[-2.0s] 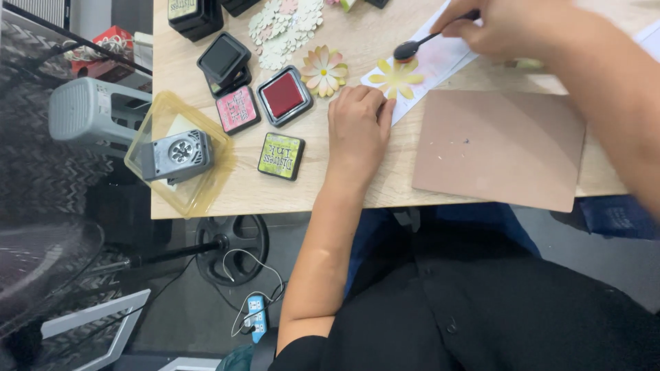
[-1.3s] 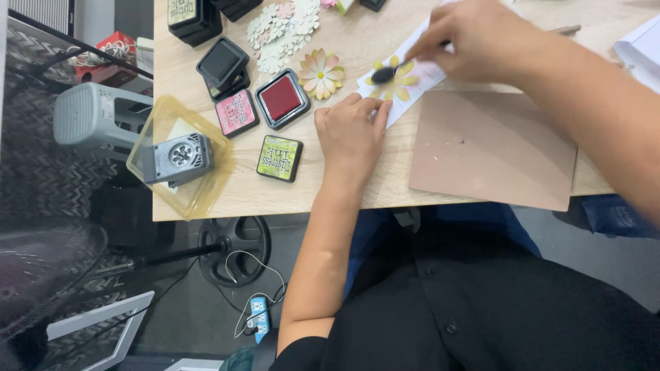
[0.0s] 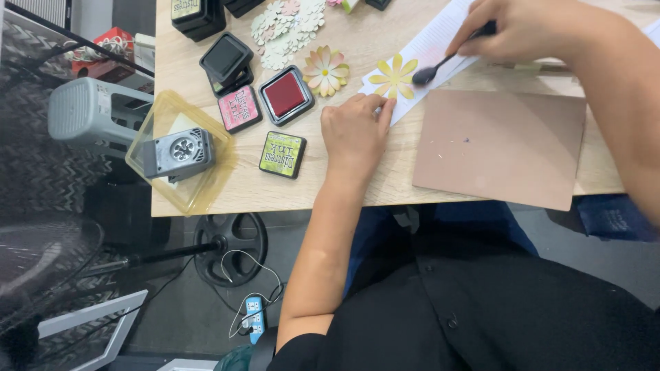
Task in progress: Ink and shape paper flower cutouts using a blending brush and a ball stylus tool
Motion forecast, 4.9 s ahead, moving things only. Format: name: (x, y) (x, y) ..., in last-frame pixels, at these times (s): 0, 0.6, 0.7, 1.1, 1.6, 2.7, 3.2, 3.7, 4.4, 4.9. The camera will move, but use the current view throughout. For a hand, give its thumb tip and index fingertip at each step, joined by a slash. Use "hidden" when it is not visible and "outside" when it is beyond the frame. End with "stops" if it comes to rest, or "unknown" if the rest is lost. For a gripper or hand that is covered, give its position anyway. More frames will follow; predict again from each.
black blending brush: (454, 54) (448, 50) (453, 35) (452, 48) (454, 27) (426, 55) (419, 59) (341, 69) (263, 145) (269, 145)
left hand: (392, 101)/(382, 109) (391, 101)/(383, 109) (391, 100)/(383, 109) (386, 101)/(383, 99) (384, 98)/(376, 81) (414, 129)/(405, 93) (415, 131)/(406, 94) (409, 124)/(403, 89) (397, 130)/(380, 105) (412, 111)/(390, 72)
right hand: (465, 49)/(452, 56) (459, 46)/(445, 52) (466, 27)/(455, 40) (464, 43)/(451, 51) (468, 24)/(457, 28) (438, 53)/(422, 55) (435, 49)/(419, 54) (371, 60)/(342, 57) (313, 146)/(285, 133) (585, 65)/(589, 51)

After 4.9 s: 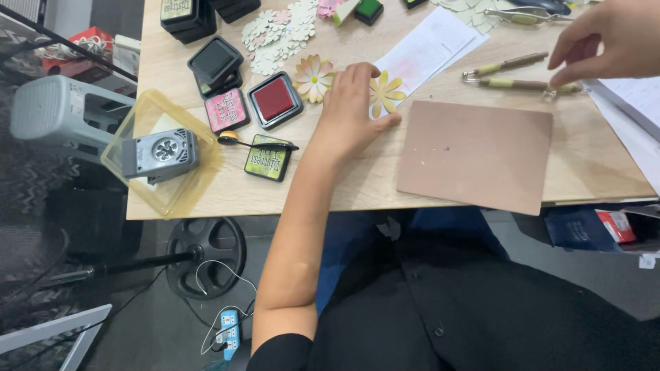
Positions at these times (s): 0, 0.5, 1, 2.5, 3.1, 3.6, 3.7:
yellow paper flower cutout: (383, 94) (385, 94) (381, 85) (446, 120) (438, 120) stops
brown foam mat: (475, 156) (471, 160) (460, 158) (471, 139) (455, 140) stops
brown-green stylus with loop tip: (521, 85) (521, 85) (521, 85) (521, 85) (517, 84) (468, 100) (468, 102)
left hand: (397, 118)/(378, 81) (392, 117)/(383, 72) (389, 107)/(375, 57) (458, 194)/(443, 92) (445, 141)/(432, 105) (440, 145)/(428, 104) (439, 145)/(425, 103)
right hand: (551, 85)/(554, 73) (530, 165)/(539, 129) (516, 158)/(536, 123) (561, 98)/(560, 83) (543, 91)/(529, 79) (451, 116)/(445, 114) (450, 117)/(444, 117)

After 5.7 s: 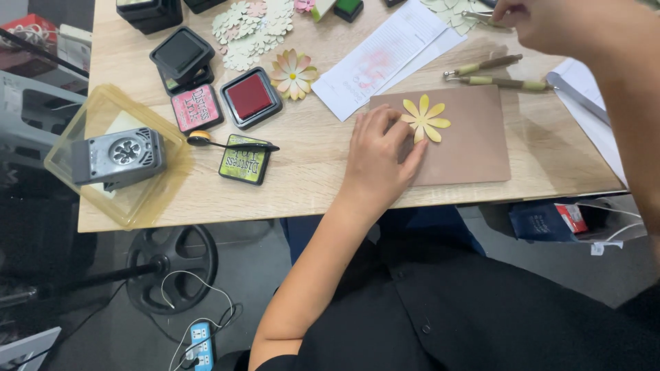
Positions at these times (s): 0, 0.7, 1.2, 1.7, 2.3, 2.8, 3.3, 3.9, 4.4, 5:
brown-green stylus with loop tip: (502, 82) (502, 82) (503, 67) (498, 70) stops
metal tweezers with green grip: (489, 16) (489, 16) (489, 16) (478, 38) (461, 75) (454, 84) (445, 82) (424, 77) (482, 49) (491, 39)
left hand: (423, 139)/(407, 142) (421, 138)/(407, 124) (423, 137)/(408, 123) (423, 139)/(406, 122) (421, 140)/(406, 117) (420, 138)/(407, 118) (422, 137)/(410, 132) (423, 138)/(412, 128) (423, 139)/(408, 137) (328, 93)/(313, 70)
right hand: (516, 17)/(499, 28) (520, 94)/(519, 82) (513, 74)/(507, 67) unknown

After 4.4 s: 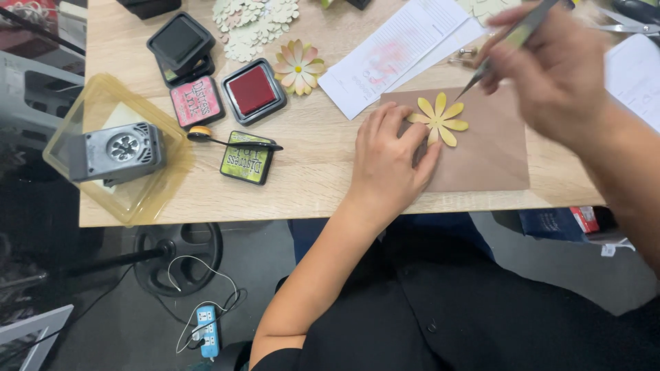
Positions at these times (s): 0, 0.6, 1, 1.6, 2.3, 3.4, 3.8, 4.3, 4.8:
brown-green stylus with loop tip: (528, 70) (528, 70) (528, 70) (528, 70) (573, 27) (530, 101) (534, 114) (522, 113) (529, 83)
metal tweezers with green grip: (509, 43) (516, 26) (519, 27) (527, 30) stops
left hand: (438, 141)/(421, 139) (336, 89)/(321, 65) (361, 101)/(345, 77) (443, 142)/(433, 105) (436, 114)/(433, 104) (436, 121)/(431, 106) (434, 120)/(430, 106) (433, 119)/(429, 105) (440, 122)/(433, 112)
right hand: (494, 45)/(490, 34) (532, 22)/(518, 3) (450, 114)/(445, 90) (565, 58)/(564, 54) (544, 47)/(553, 42) (476, 119)/(495, 114) (478, 123)/(499, 127) (470, 126)/(488, 128) (476, 107)/(488, 101)

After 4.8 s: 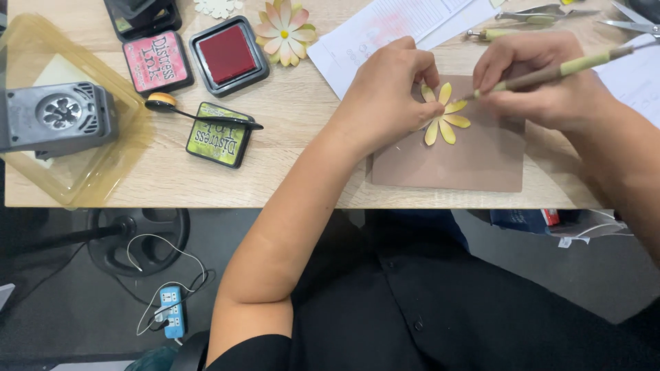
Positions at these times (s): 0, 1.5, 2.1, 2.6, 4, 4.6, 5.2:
brown-green stylus with loop tip: (555, 72) (553, 80) (564, 49) (538, 62) (585, 13) (534, 67) (553, 65)
left hand: (440, 109)/(434, 97) (438, 107)/(431, 94) (439, 109)/(431, 95) (439, 108)/(431, 94) (433, 118)/(459, 103) (447, 149)/(438, 117) (446, 149)/(436, 119)
right hand: (478, 95)/(492, 91) (474, 93)/(492, 94) (483, 76)/(497, 74) (464, 82)/(479, 86) (508, 18)/(518, 10) (461, 97)/(472, 93) (483, 88)/(490, 91)

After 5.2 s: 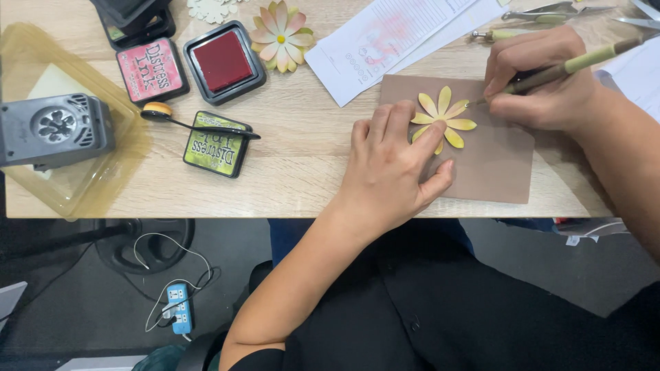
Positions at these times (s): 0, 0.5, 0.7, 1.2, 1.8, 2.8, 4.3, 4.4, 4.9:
brown-green stylus with loop tip: (562, 70) (553, 76) (568, 56) (537, 77) (552, 63) (547, 58) (547, 71) stops
right hand: (488, 95)/(494, 98) (479, 98)/(484, 99) (492, 82)/(499, 83) (459, 103)/(469, 102) (468, 94)/(478, 88) (475, 74)/(480, 75) (475, 82)/(478, 86) stops

